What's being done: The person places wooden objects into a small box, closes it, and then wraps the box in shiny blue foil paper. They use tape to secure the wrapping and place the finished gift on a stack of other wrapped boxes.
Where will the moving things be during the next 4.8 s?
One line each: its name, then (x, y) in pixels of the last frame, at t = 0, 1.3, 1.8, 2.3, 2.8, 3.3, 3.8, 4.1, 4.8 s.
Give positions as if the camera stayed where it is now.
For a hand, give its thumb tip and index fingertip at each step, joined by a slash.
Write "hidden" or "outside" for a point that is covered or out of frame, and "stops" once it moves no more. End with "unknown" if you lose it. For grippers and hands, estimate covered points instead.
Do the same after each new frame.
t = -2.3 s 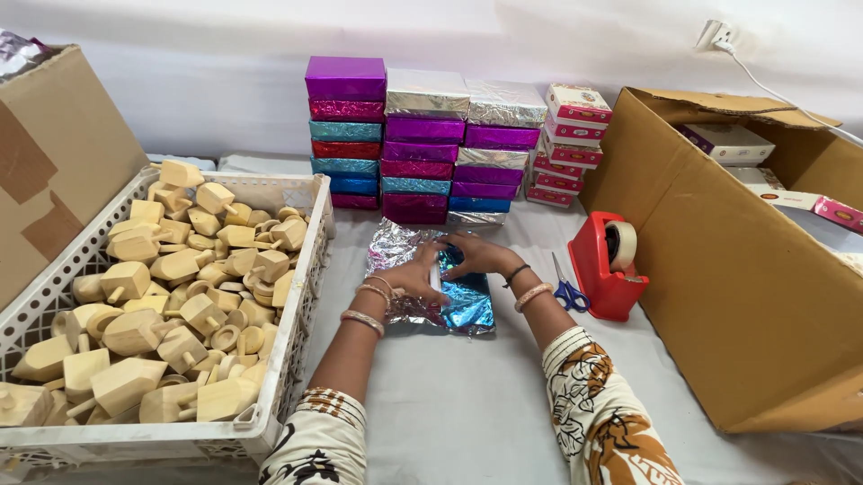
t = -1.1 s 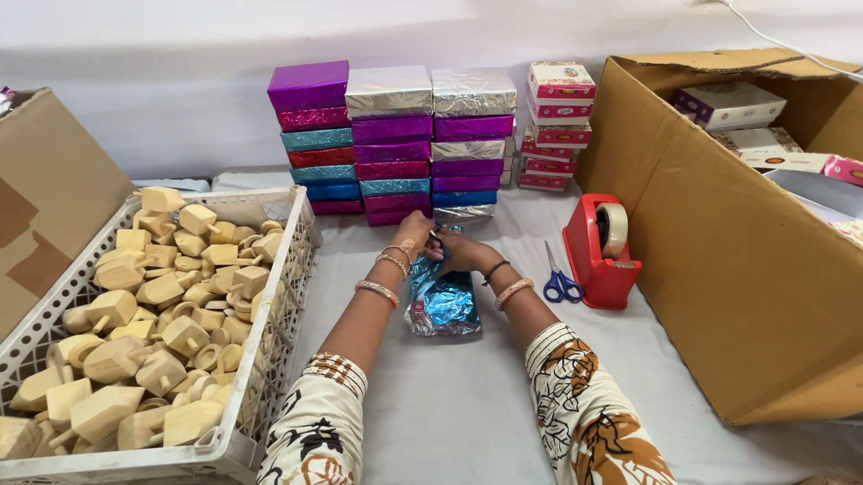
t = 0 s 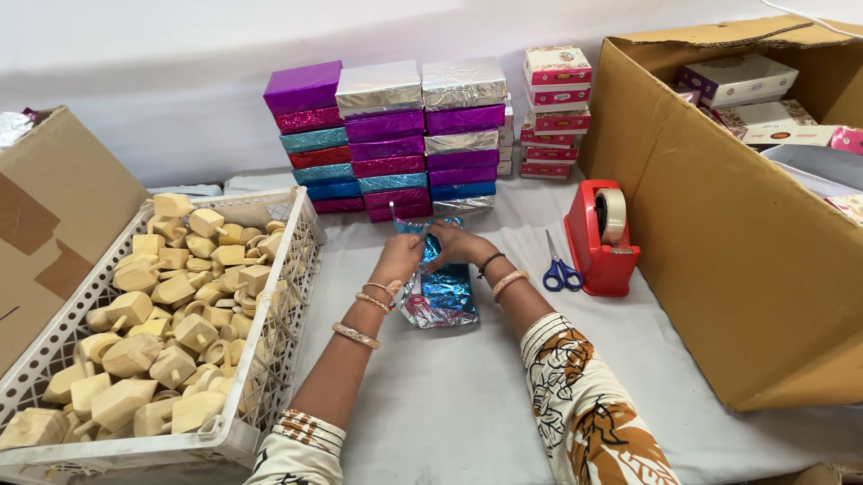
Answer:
small box in shiny blue foil: (441, 280) (445, 276) (442, 271) (439, 259) (447, 259) (446, 260) (443, 261) (440, 268) (433, 268)
left hand: (423, 244)/(420, 249) (448, 272)/(442, 247) (459, 277)/(449, 263) (460, 276)/(455, 266) (461, 277)/(454, 257) (463, 277)/(458, 258) (465, 284)/(462, 265) (473, 294)/(476, 271) (470, 321)/(477, 303)
right hand: (427, 275)/(423, 229) (443, 264)/(419, 221) (422, 230)/(426, 229) (419, 215)/(430, 212) (462, 196)/(467, 198) (451, 240)/(465, 242) (455, 241)/(465, 237) (454, 243)/(452, 238) (450, 262)/(443, 246)

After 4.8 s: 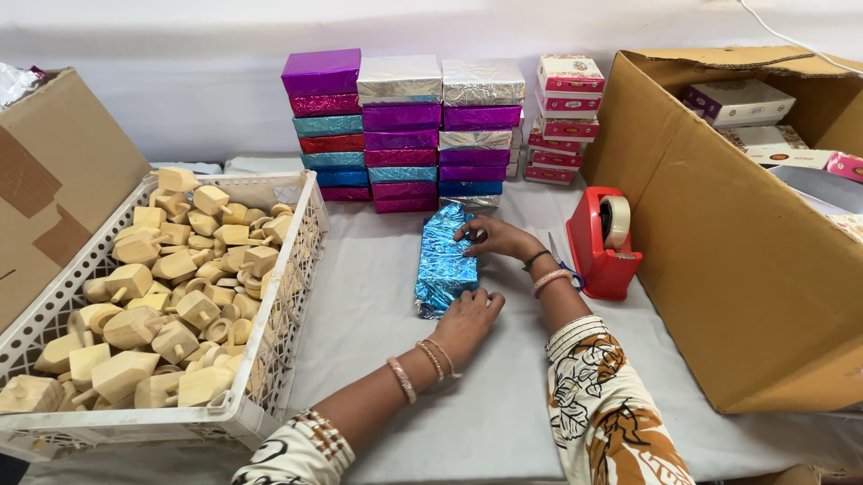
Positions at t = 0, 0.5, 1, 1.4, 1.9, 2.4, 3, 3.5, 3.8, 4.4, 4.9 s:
small box in shiny blue foil: (446, 261) (447, 263) (443, 263) (443, 263) (442, 263) (441, 264) (436, 260) (434, 262) (438, 263) (437, 253) (429, 246)
left hand: (481, 315)/(489, 298) (411, 309)/(424, 291) (426, 308)/(417, 284) (410, 313)/(423, 290) (410, 309)/(420, 290) (410, 316)/(417, 300) (443, 261)/(441, 228) (448, 270)/(443, 231) (453, 271)/(441, 225) (429, 234)/(395, 214) (424, 217)/(402, 194)
right hand: (463, 257)/(456, 241) (462, 257)/(450, 241) (459, 257)/(447, 240) (459, 257)/(447, 239) (458, 258)/(446, 239) (457, 259)/(445, 240) (464, 241)/(454, 228) (454, 246)/(463, 241) (445, 252)/(470, 238) (445, 245)/(460, 213) (439, 243)/(448, 199)

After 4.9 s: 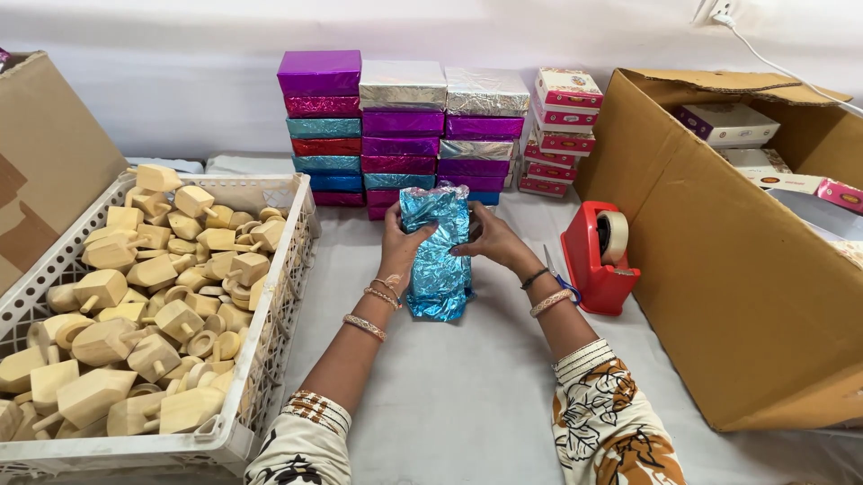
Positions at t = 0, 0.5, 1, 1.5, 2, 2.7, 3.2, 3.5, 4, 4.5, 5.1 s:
right hand: (450, 253)/(459, 207) (454, 259)/(455, 210) (451, 237)/(454, 214) (461, 220)/(467, 215) (461, 206)/(475, 190) (474, 199)/(476, 180) (447, 224)/(463, 187) (450, 219)/(457, 193) stops

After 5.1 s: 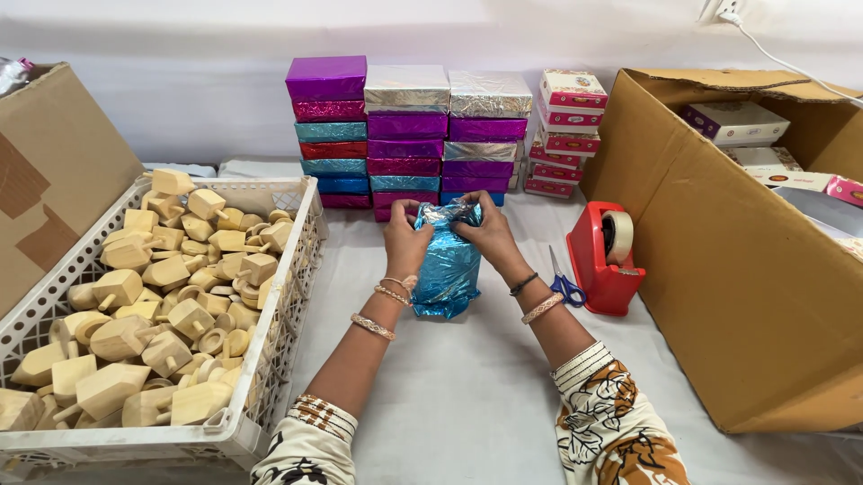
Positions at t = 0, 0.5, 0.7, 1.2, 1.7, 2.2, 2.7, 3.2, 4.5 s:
left hand: (429, 223)/(417, 206) (438, 226)/(421, 200) (446, 228)/(429, 204) (451, 225)/(435, 207) (445, 223)/(437, 213) (443, 209)/(436, 207) (434, 207)/(442, 197) (429, 240)/(407, 232) (448, 238)/(444, 241)
right hand: (452, 225)/(463, 201) (456, 228)/(474, 206) (456, 230)/(473, 206) (458, 229)/(463, 201) (444, 232)/(446, 206) (464, 224)/(460, 210) (460, 226)/(456, 213) (457, 227)/(443, 224) (458, 222)/(451, 211)

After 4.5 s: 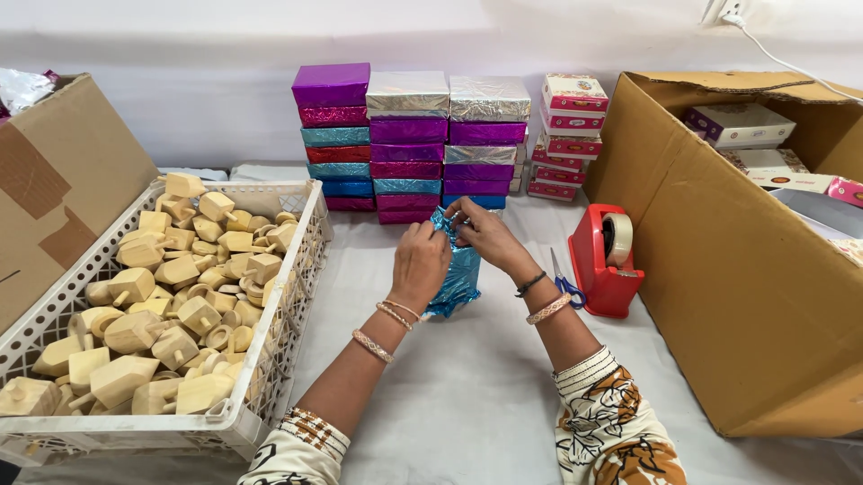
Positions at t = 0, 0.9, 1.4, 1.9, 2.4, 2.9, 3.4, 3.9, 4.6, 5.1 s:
left hand: (445, 242)/(441, 245) (463, 268)/(453, 229) (462, 271)/(453, 245) (463, 273)/(455, 252) (439, 238)/(436, 216) (430, 226)/(425, 209) (431, 226)/(430, 219) (439, 231)/(435, 228) (442, 238)/(436, 233) (443, 245)/(439, 240)
right hand: (456, 226)/(449, 215) (458, 233)/(452, 209) (447, 222)/(451, 207) (442, 212)/(447, 211) (459, 229)/(451, 213) (452, 229)/(449, 216) (453, 228)/(450, 219) (452, 227)/(457, 223) (452, 240)/(455, 231) (458, 246)/(458, 240)

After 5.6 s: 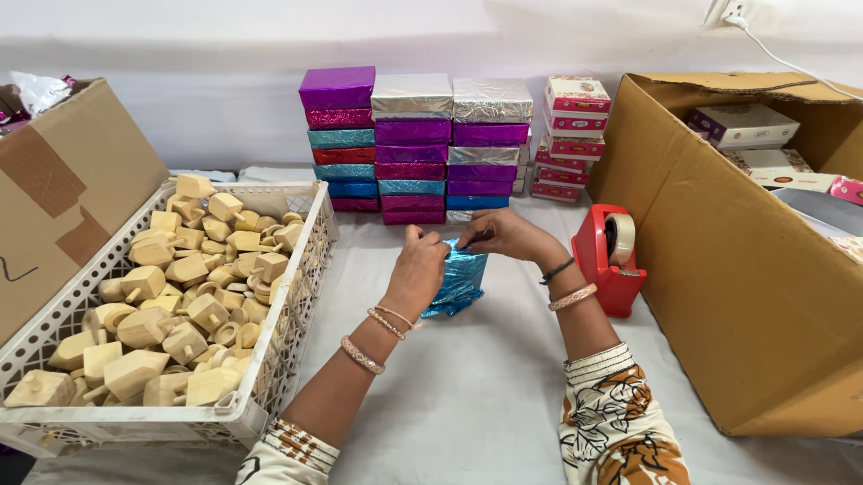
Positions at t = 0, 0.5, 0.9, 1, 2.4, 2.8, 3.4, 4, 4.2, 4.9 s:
small box in shiny blue foil: (456, 276) (457, 274) (456, 273) (459, 273) (463, 273) (461, 273) (461, 263) (463, 252) stops
left hand: (440, 258)/(447, 251) (437, 265)/(447, 247) (441, 252)/(452, 232) (454, 261)/(466, 232) (455, 263)/(463, 247) (454, 262)/(462, 248) (457, 251)/(467, 234) (456, 238)/(464, 215) stops
right hand: (468, 253)/(458, 247) (470, 246)/(463, 246) (482, 252)/(465, 249) (484, 252)/(468, 250) (485, 246)/(479, 243) (485, 246)/(480, 242) (491, 225)/(483, 219) (535, 198)/(532, 187) (557, 199)/(553, 192) (651, 255)/(658, 260)

